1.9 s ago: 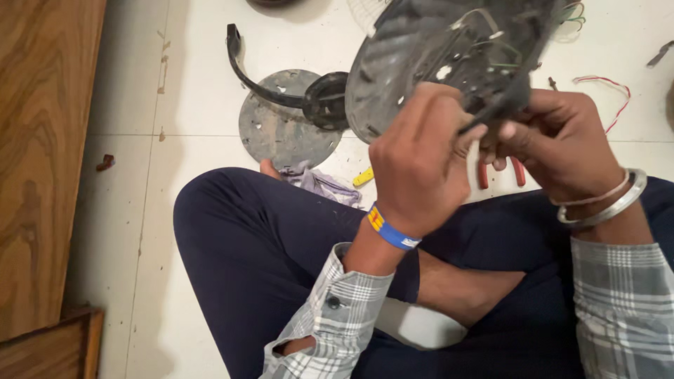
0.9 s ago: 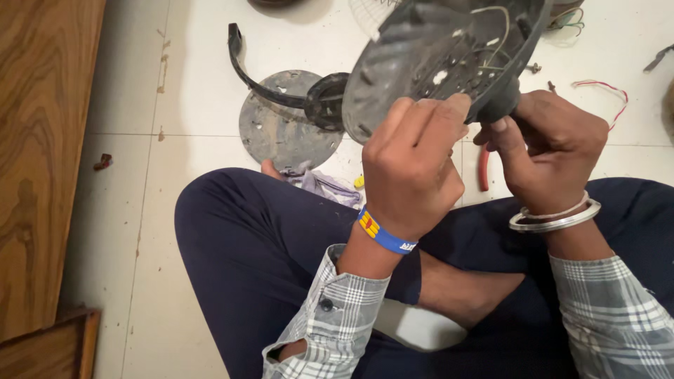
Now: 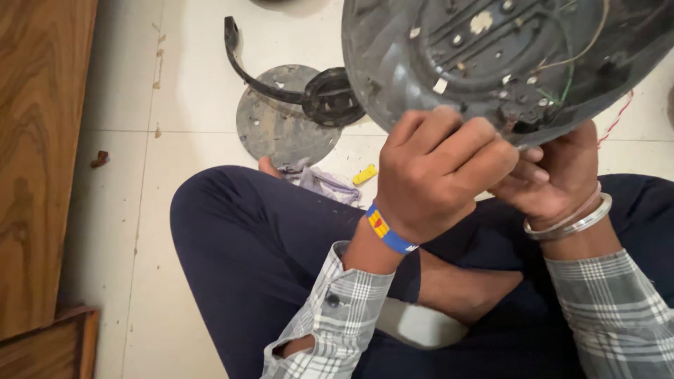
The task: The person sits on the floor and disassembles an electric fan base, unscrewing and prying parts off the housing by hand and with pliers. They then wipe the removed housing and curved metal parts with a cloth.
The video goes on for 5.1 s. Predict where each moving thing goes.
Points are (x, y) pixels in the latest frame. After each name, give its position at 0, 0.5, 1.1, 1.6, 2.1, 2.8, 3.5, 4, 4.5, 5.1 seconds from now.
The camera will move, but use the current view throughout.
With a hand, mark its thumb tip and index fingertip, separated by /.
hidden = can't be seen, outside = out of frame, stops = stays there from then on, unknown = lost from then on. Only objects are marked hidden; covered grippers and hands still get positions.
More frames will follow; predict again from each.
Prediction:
large black fan base housing: (495, 37) (492, 40) (456, 53) (460, 64) (462, 80) (456, 70) (487, 30) (475, 25) (470, 29) (448, 53)
left hand: (495, 156)/(502, 154) (473, 149)/(486, 139) (445, 135)/(467, 94) (440, 119)/(447, 91) (438, 124)/(433, 111) (450, 119)/(452, 101) (488, 134)/(480, 132) (448, 129)/(449, 128) (434, 123)/(443, 119) (426, 134)/(443, 116)
right hand: (561, 99)/(529, 119) (551, 93)/(519, 126) (512, 100)/(503, 101) (493, 113)/(505, 97) (486, 116)/(495, 106) (500, 104)/(506, 108) (557, 80)/(507, 78) (541, 91)/(523, 67) (538, 90)/(514, 80) (527, 83)/(503, 95)

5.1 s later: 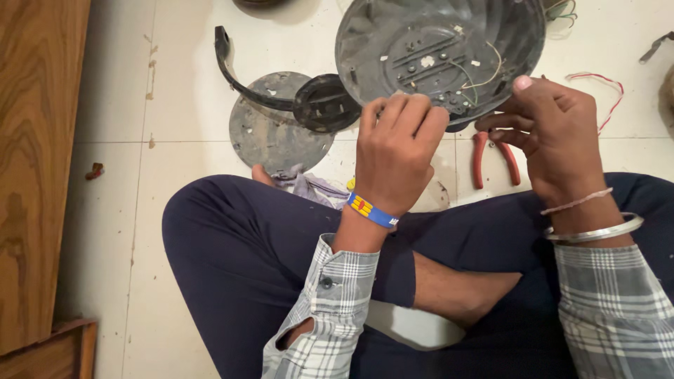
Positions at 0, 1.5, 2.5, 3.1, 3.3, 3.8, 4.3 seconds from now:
large black fan base housing: (440, 55) (413, 145) stops
light purple cloth: (311, 187) (311, 187) hidden (388, 133) (426, 111) (424, 138) (451, 118)
left hand: (422, 135)/(439, 117) (349, 141)/(351, 133) (306, 163)/(300, 155) (338, 106)/(340, 119) (377, 107)/(375, 116) (408, 136)/(405, 94) (444, 153)/(451, 113)
right hand: (522, 81)/(498, 94) (499, 107)/(500, 92) (476, 116)/(474, 98) (393, 164)/(389, 102) (417, 135)/(399, 118) (442, 115)/(403, 89) (488, 89)/(423, 92)

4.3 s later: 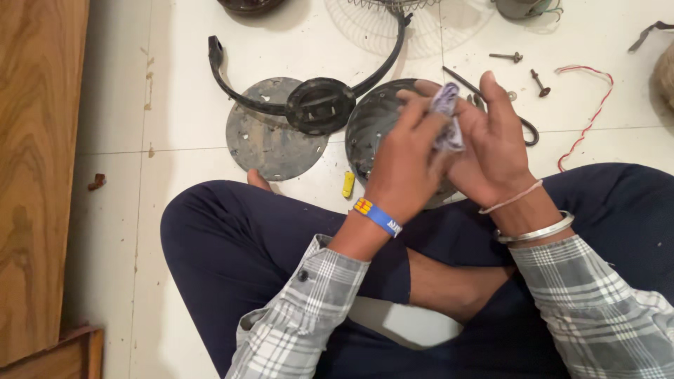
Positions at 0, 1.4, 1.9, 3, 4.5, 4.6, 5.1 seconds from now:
large black fan base housing: (395, 137) (417, 140) (436, 135) (431, 133) (430, 124) (432, 126) (429, 121)
light purple cloth: (447, 116) (434, 101) (426, 94) (401, 117) (412, 109) (431, 91) (421, 102)
left hand: (444, 151)/(449, 111) (358, 121)/(356, 116) (382, 109)/(383, 94) (371, 103)/(377, 82) (385, 103)/(402, 65) (393, 101)/(406, 66) (386, 100)/(404, 61)
right hand: (484, 85)/(420, 91) (428, 106)/(430, 89) (420, 92)/(425, 83) (394, 144)/(390, 128) (417, 111)/(416, 101) (432, 96)/(433, 85) (434, 105)/(434, 95)

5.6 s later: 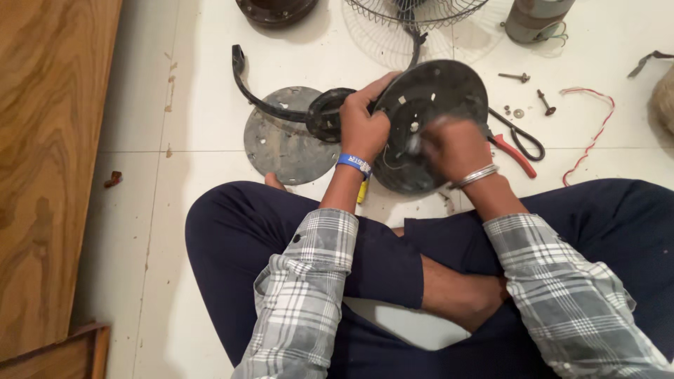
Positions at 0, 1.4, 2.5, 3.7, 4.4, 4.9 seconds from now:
large black fan base housing: (429, 126) (421, 114) (424, 111) (433, 112) (448, 98) (385, 63)
light purple cloth: (417, 142) (435, 134) (438, 123) (519, 103) (524, 100) (401, 172)
left hand: (381, 112)/(398, 73) (375, 109)/(391, 67) (376, 107)/(392, 61) (452, 134)/(481, 108) (423, 116)/(472, 85) (330, 100)/(303, 36)
right hand: (426, 144)/(427, 137) (445, 138)/(443, 135) (442, 125)/(441, 122) (538, 92)/(539, 84) (537, 85)/(537, 77) (476, 91)/(469, 84)

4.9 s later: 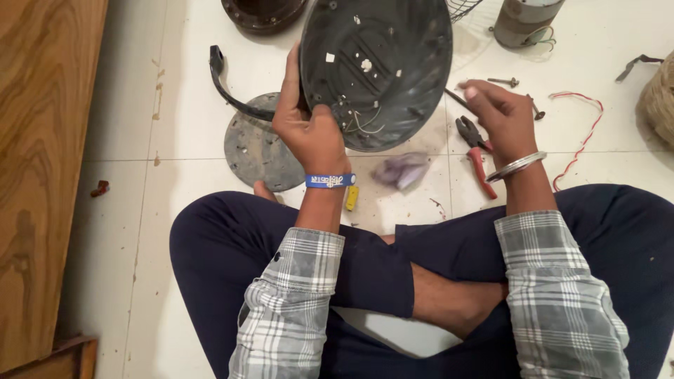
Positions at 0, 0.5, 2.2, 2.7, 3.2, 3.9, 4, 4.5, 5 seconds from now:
large black fan base housing: (376, 68) (416, 68) outside stops
light purple cloth: (401, 172) (401, 172) (401, 172) (385, 181) (390, 184) (390, 184) (390, 184) (390, 184) (383, 181)
small round black plate: (320, 116) (320, 116) (320, 116) (326, 118) (393, 156) (401, 148) (399, 155) (400, 143) (360, 108)
curved black bracket: (268, 116) (268, 116) (268, 116) (308, 124) (355, 162) (357, 152) stops
left hand: (323, 104)/(295, 41) (339, 103)/(322, 42) (310, 89)/(302, 59) (324, 106)/(322, 97) (386, 147)/(388, 138) (354, 166)/(355, 164) (349, 159)/(354, 153) (357, 117)/(368, 112) (343, 79)/(347, 82)

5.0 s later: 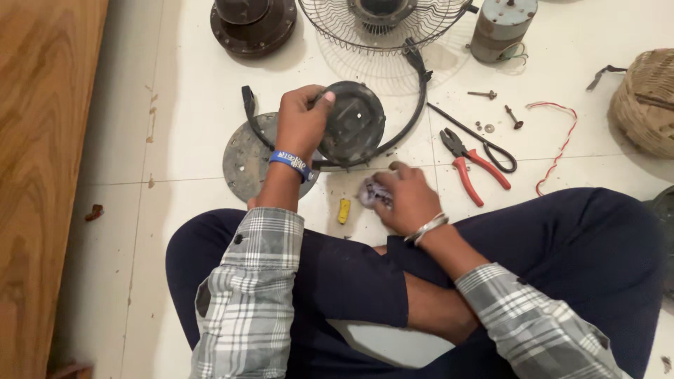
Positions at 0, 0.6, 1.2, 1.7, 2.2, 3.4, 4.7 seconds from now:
light purple cloth: (376, 193) (421, 125) (386, 160) (407, 143) (382, 143) (459, 139) (412, 135)
small round black plate: (349, 123) (383, 129) (385, 120) (392, 118) (390, 110) (408, 114) (409, 122)
left hand: (333, 96)/(336, 99) (366, 108)/(374, 101) (364, 105)/(368, 97) (371, 103)/(376, 91) (362, 101)/(366, 89) (380, 113)/(388, 104) (380, 122)/(383, 119)
right hand: (383, 201)/(379, 179) (414, 132)/(419, 116) (399, 164)/(388, 155) (402, 144)/(403, 135) (386, 154)/(379, 139) (466, 128)/(455, 120) (420, 143)/(408, 130)

